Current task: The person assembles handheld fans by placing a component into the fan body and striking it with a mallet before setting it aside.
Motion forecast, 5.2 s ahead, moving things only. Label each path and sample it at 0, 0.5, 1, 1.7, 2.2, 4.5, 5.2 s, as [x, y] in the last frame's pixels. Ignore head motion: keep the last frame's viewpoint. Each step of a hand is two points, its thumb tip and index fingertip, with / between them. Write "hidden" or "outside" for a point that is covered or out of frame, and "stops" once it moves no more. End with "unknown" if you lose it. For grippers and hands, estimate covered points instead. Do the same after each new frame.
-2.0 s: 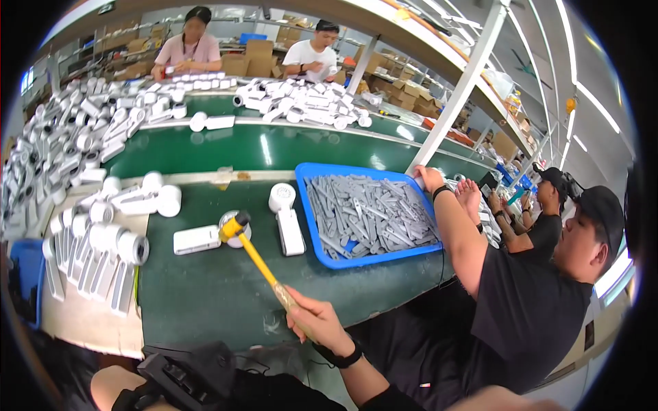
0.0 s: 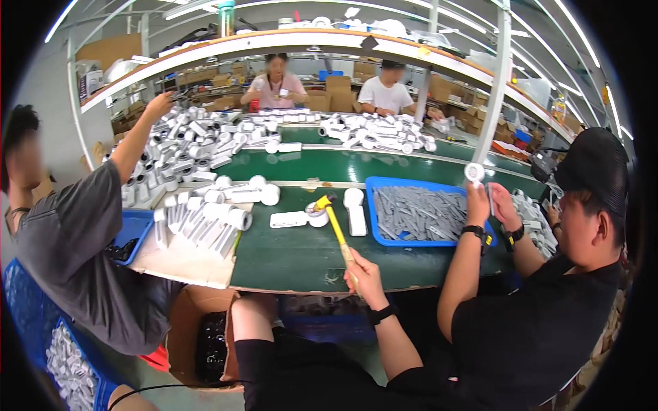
yellow-handled mallet: [340, 238] [338, 235] [340, 228] [346, 232] [329, 251] [302, 271] [323, 259]
white handheld fan with grey handle panel: [356, 212] [356, 212] [356, 212] [329, 226] [296, 251] stops
right hand: [350, 263]/[348, 248] [347, 265]/[346, 250] [346, 271]/[346, 253] [349, 275]/[351, 256] [347, 289]/[344, 270] [338, 305]/[332, 284] [346, 302]/[344, 282]

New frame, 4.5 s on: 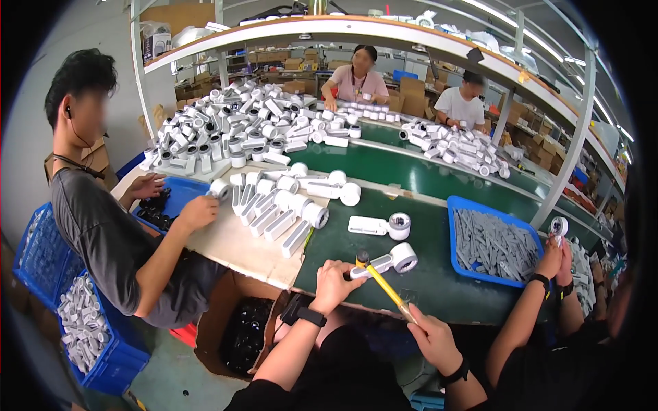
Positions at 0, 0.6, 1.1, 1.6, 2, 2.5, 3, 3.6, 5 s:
yellow-handled mallet: [387, 288] [409, 279] [413, 277] [417, 275] [389, 274] [381, 284] [381, 283] [396, 273] hidden
white handheld fan with grey handle panel: [382, 264] [383, 267] [380, 265] [376, 259] [358, 261] [355, 263] [356, 261] [362, 251] [230, 208]
left hand: [363, 281]/[355, 270] [361, 284]/[354, 274] [362, 281]/[357, 271] [347, 262]/[356, 261] [343, 277]/[337, 268] [346, 279]/[339, 269] [347, 279]/[339, 270] [352, 268]/[348, 253] [423, 278]/[424, 265]
right hand: [412, 331]/[414, 308] [420, 328]/[424, 307] [423, 324]/[429, 302] [425, 327]/[429, 304] [411, 322]/[416, 299] [404, 326]/[406, 304] [406, 323]/[407, 302] [414, 314]/[416, 295] unknown

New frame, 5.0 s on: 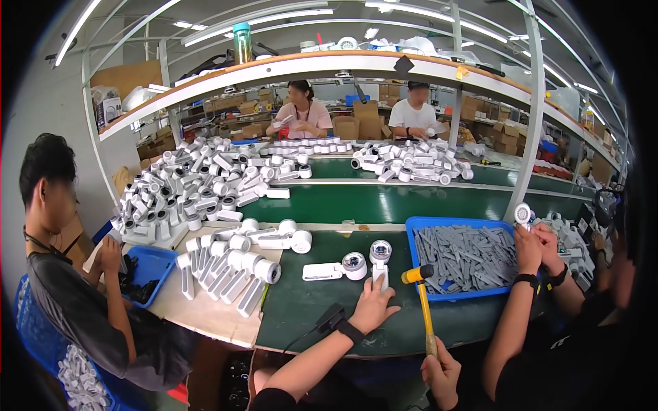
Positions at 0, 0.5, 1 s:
yellow-handled mallet: hidden [370, 323] [373, 310]
white handheld fan with grey handle panel: [380, 265] [343, 307] [342, 305]
left hand: [395, 308]/[394, 294] [324, 323]/[318, 312] [324, 324]/[318, 314]

